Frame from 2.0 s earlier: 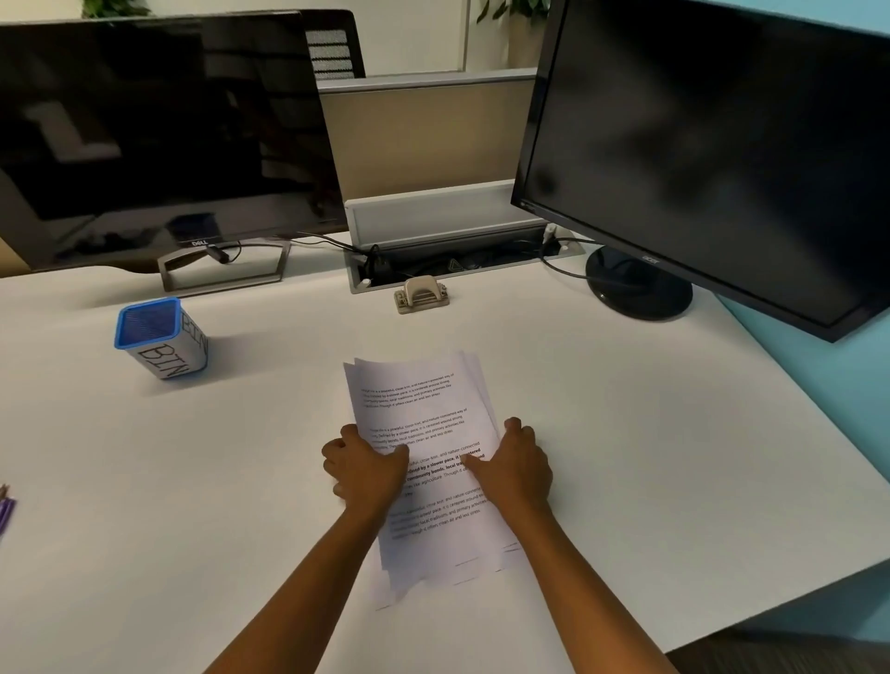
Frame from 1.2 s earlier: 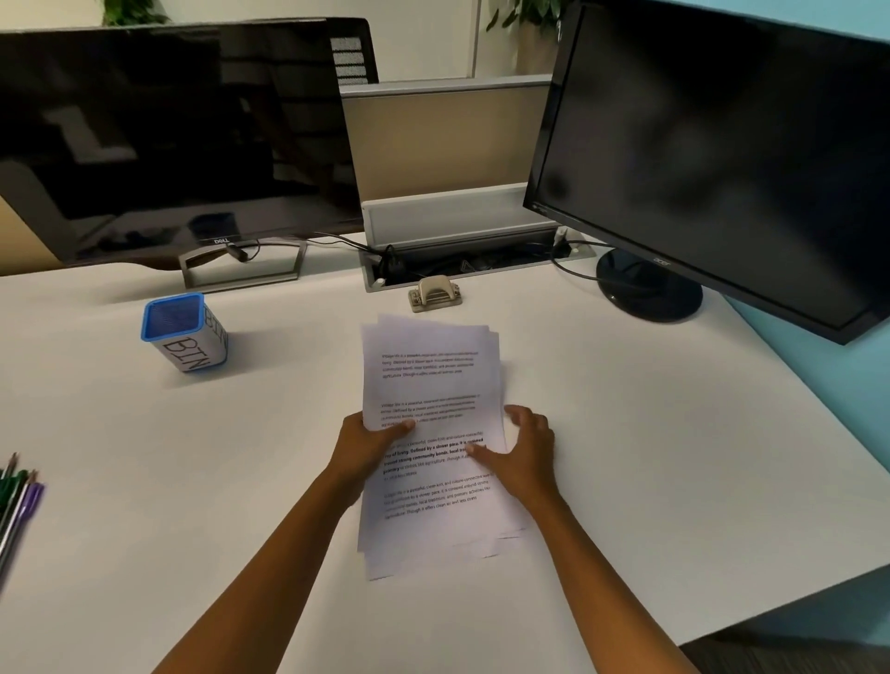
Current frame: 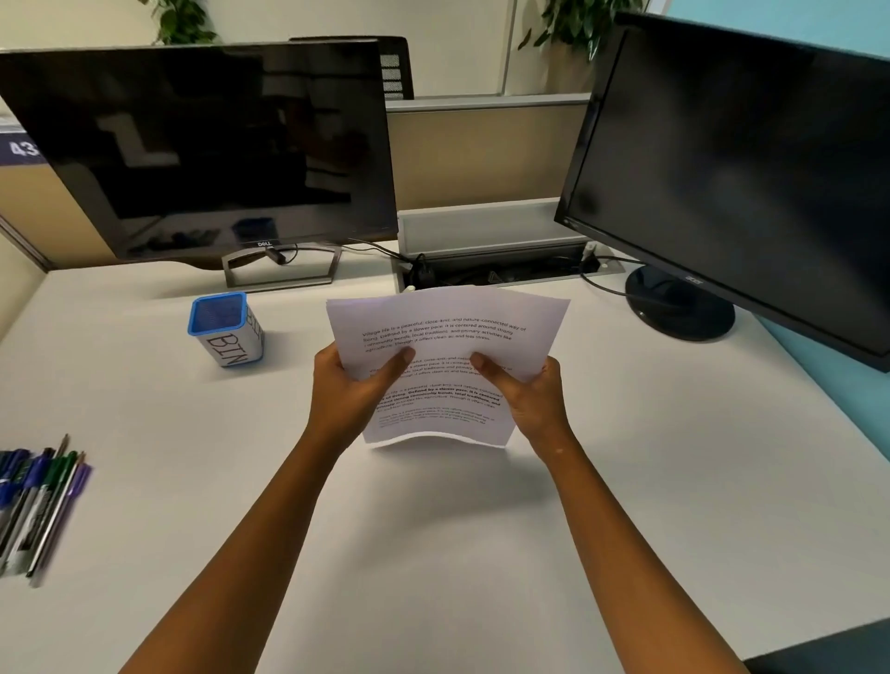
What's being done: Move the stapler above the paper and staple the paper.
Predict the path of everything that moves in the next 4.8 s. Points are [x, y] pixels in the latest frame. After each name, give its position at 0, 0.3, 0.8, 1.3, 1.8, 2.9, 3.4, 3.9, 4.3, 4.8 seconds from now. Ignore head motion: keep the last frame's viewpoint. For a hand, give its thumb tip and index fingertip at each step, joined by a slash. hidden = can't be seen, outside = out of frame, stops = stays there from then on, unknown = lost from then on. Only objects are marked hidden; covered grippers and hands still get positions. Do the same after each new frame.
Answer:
stack of printed white paper: [442, 372] [438, 376] [433, 381] [431, 393] [396, 352] [430, 453] [428, 392] [431, 401] [420, 406] [426, 369]
left hand: [407, 355]/[391, 328] [408, 360]/[369, 321] [404, 374]/[396, 351] [403, 400]/[390, 374] [397, 391]/[378, 362] [365, 429]/[367, 421] [354, 389]/[352, 372] [363, 414]/[358, 390] [360, 391]/[365, 385] [389, 401]/[381, 386]
right hand: [474, 358]/[484, 337] [467, 369]/[477, 345] [460, 388]/[472, 363] [456, 422]/[467, 397] [467, 405]/[470, 387] [492, 415]/[492, 403] [498, 384]/[508, 369] [494, 408]/[505, 389] [511, 399]/[545, 380] [484, 399]/[488, 374]

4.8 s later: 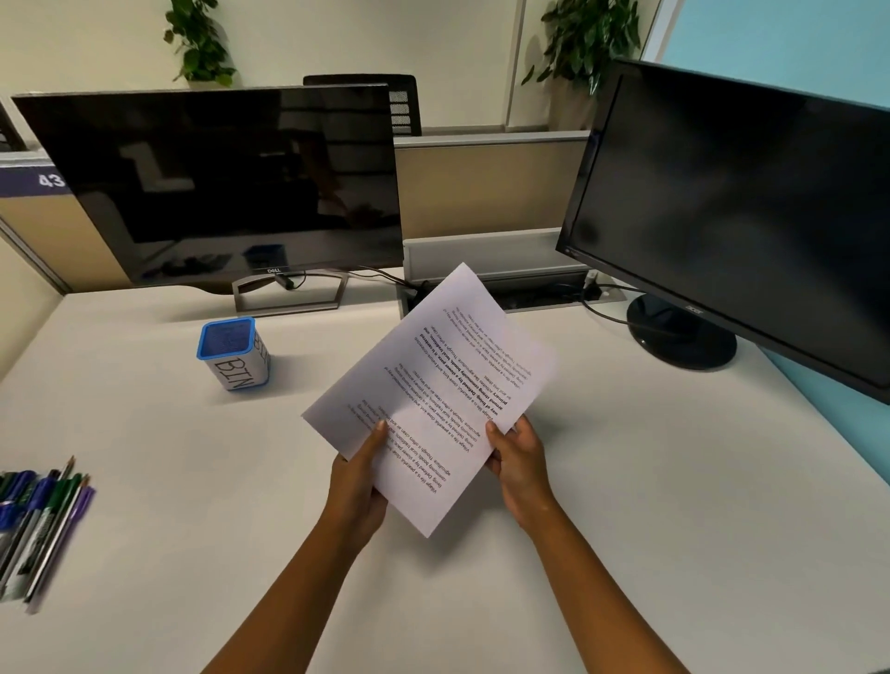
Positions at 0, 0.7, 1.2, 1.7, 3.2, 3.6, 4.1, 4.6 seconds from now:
stack of printed white paper: [428, 396] [443, 387] [438, 397] [431, 412] [429, 397] [431, 422] [432, 419] [447, 418]
left hand: [391, 428]/[384, 413] [402, 390]/[409, 379] [402, 384]/[404, 365] [395, 408]/[392, 378] [364, 411]/[361, 391] [362, 425]/[360, 408] [365, 433]/[361, 411] [383, 416]/[380, 400]
right hand: [486, 426]/[490, 402] [504, 389]/[500, 373] [498, 384]/[497, 368] [486, 419]/[490, 403] [520, 413]/[519, 395] [519, 419]/[521, 400] [509, 431]/[512, 412] [526, 421]/[533, 405]

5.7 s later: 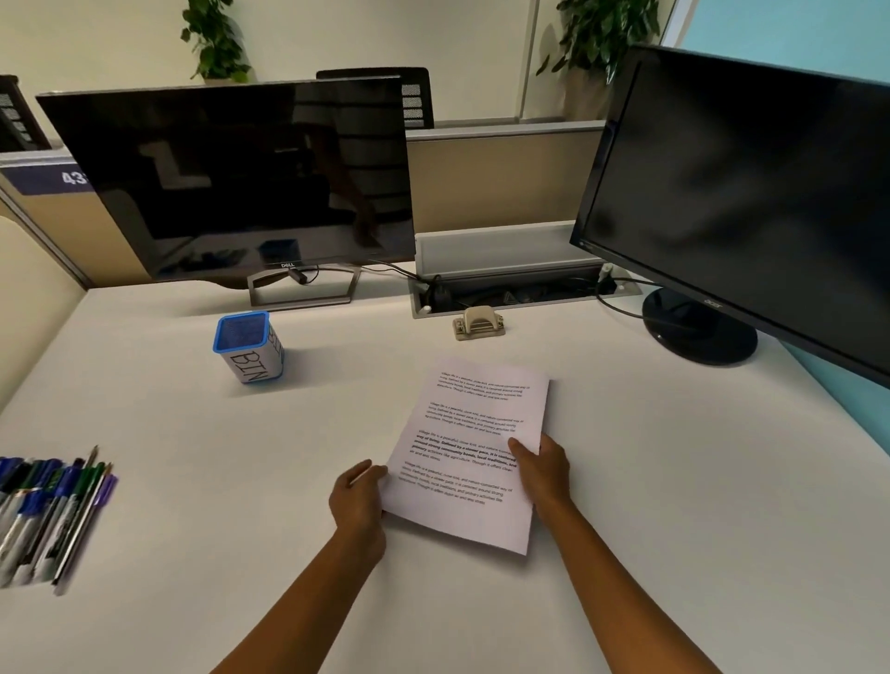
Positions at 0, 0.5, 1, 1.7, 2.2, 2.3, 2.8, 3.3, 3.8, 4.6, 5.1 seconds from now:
stack of printed white paper: [470, 450] [501, 436] [503, 432] [501, 433] [499, 436] [501, 436] [501, 438] [498, 450] [486, 452] [482, 456] [466, 458]
grey metal hole punch (stapler): [478, 322] [478, 322] [488, 314] [483, 322] [425, 336] [411, 361] [394, 434] [389, 450] stops
left hand: [383, 471]/[370, 462] [410, 402]/[405, 389] [482, 338]/[477, 317] [477, 345]/[465, 319] [426, 354]/[400, 350] [415, 374]/[389, 373] [404, 444]/[376, 450] [399, 449]/[372, 454] [366, 446]/[373, 448] stops
right hand: [517, 439]/[520, 434] [548, 424]/[547, 417] [550, 423]/[546, 413] [550, 423]/[546, 411] [549, 423]/[545, 412] [549, 424]/[546, 412] [548, 425]/[544, 421] [537, 428]/[532, 424] [526, 430]/[522, 426] [523, 431]/[519, 433] [509, 434]/[506, 439]

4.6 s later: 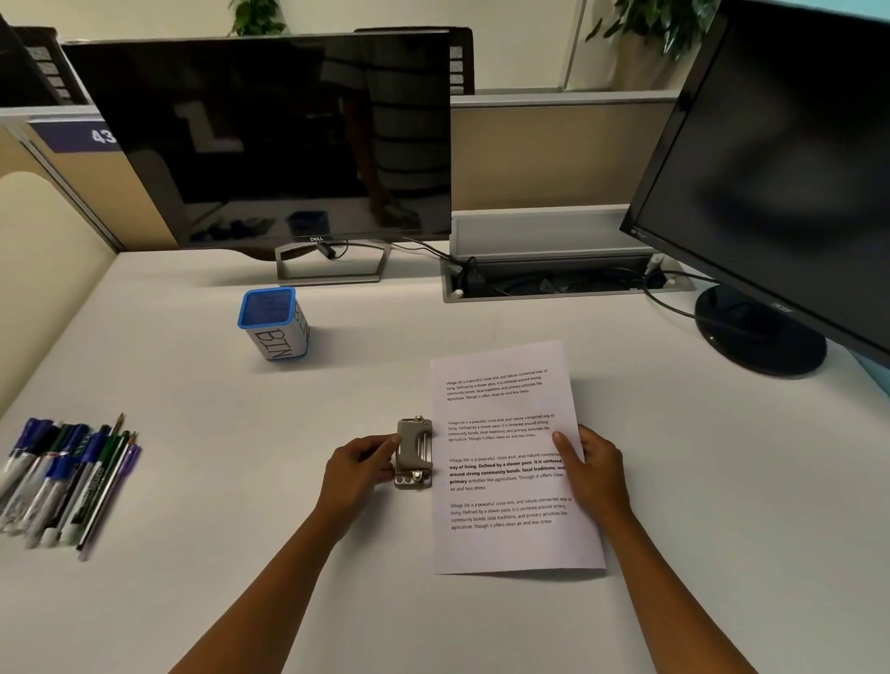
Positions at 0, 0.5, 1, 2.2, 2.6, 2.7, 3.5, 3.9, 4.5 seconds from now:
stack of printed white paper: [510, 456] [494, 457] [487, 457] stops
grey metal hole punch (stapler): [413, 452] [412, 451] [411, 453] [419, 448] [420, 444] [419, 442] [419, 445] [420, 458] [367, 452]
left hand: [393, 438]/[400, 441] [394, 439]/[400, 441] [395, 440]/[400, 442] [431, 385]/[406, 390] [428, 387]/[396, 378] [425, 386]/[392, 376] [424, 388]/[392, 377] [435, 397]/[403, 383] [376, 381]/[358, 384]
right hand: [557, 434]/[553, 436] [542, 436]/[538, 440] [534, 434]/[530, 432] [532, 435]/[532, 426] stops

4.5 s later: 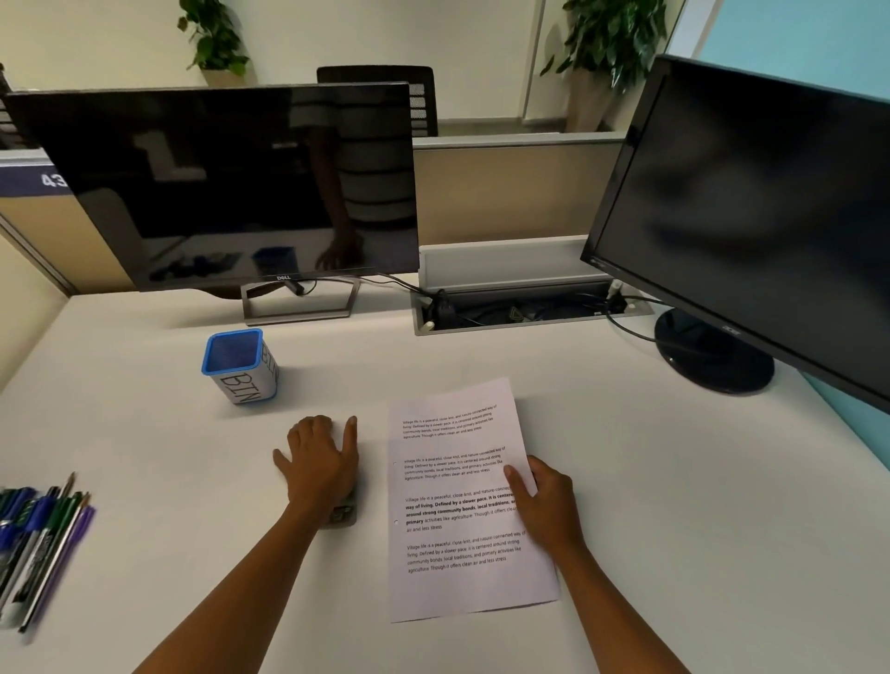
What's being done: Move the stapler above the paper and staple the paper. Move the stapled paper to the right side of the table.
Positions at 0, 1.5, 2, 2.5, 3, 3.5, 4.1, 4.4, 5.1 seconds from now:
stack of printed white paper: [463, 496] [453, 449] [450, 444] [412, 385] [449, 424] [462, 430] [473, 440] [475, 446] [652, 437]
grey metal hole punch (stapler): [341, 503] [313, 499] stops
left hand: [349, 421]/[331, 425] [410, 416]/[406, 394] [416, 434]/[409, 411] [385, 415]/[372, 387] [256, 396]/[333, 383] [388, 433]/[388, 414] [403, 449]/[393, 424] [408, 458]/[395, 432] [484, 494]/[450, 441]
right hand: [509, 467]/[506, 456] [493, 434]/[502, 409] [477, 461]/[487, 432] [497, 459]/[510, 425] [522, 452]/[519, 436] [537, 447]/[542, 438] [537, 464]/[550, 439] [537, 470]/[548, 449] [690, 489]/[698, 486]

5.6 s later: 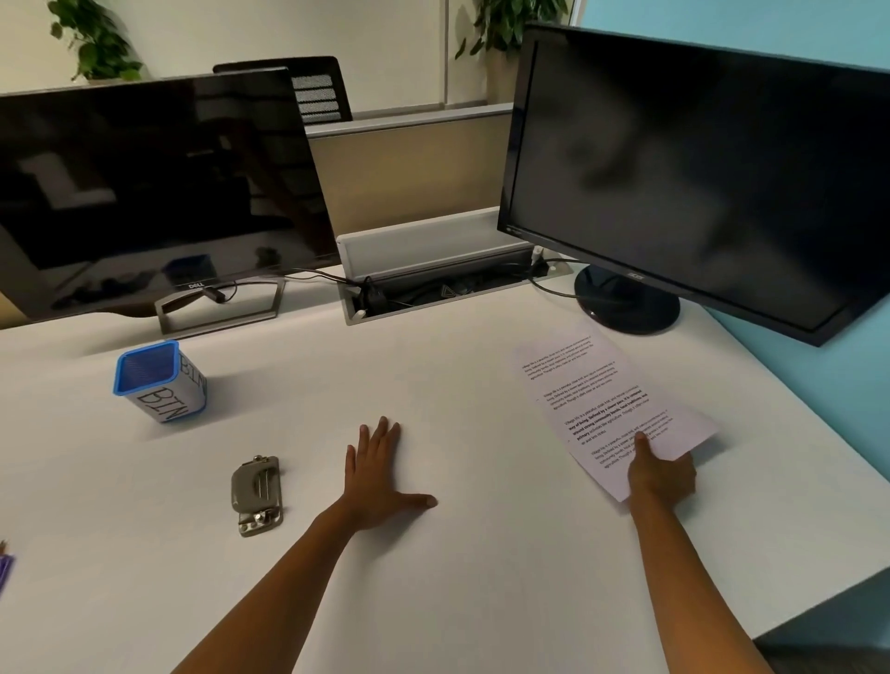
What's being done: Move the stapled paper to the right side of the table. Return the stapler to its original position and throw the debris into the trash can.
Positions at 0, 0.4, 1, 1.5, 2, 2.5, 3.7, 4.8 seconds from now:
grey metal hole punch (stapler): [257, 493] [257, 493] [257, 493] [257, 493] [253, 491] [222, 488] [220, 486] [211, 504]
left hand: [436, 496]/[391, 420] [436, 496]/[391, 419] [425, 499]/[388, 427] [413, 503]/[384, 438] [253, 478]/[214, 483] [210, 482]/[221, 512] [202, 479]/[209, 493] [287, 525]/[272, 519]
right hand: [639, 435]/[662, 448] [636, 444]/[699, 452] [473, 443]/[495, 411] [428, 453]/[442, 425] stops

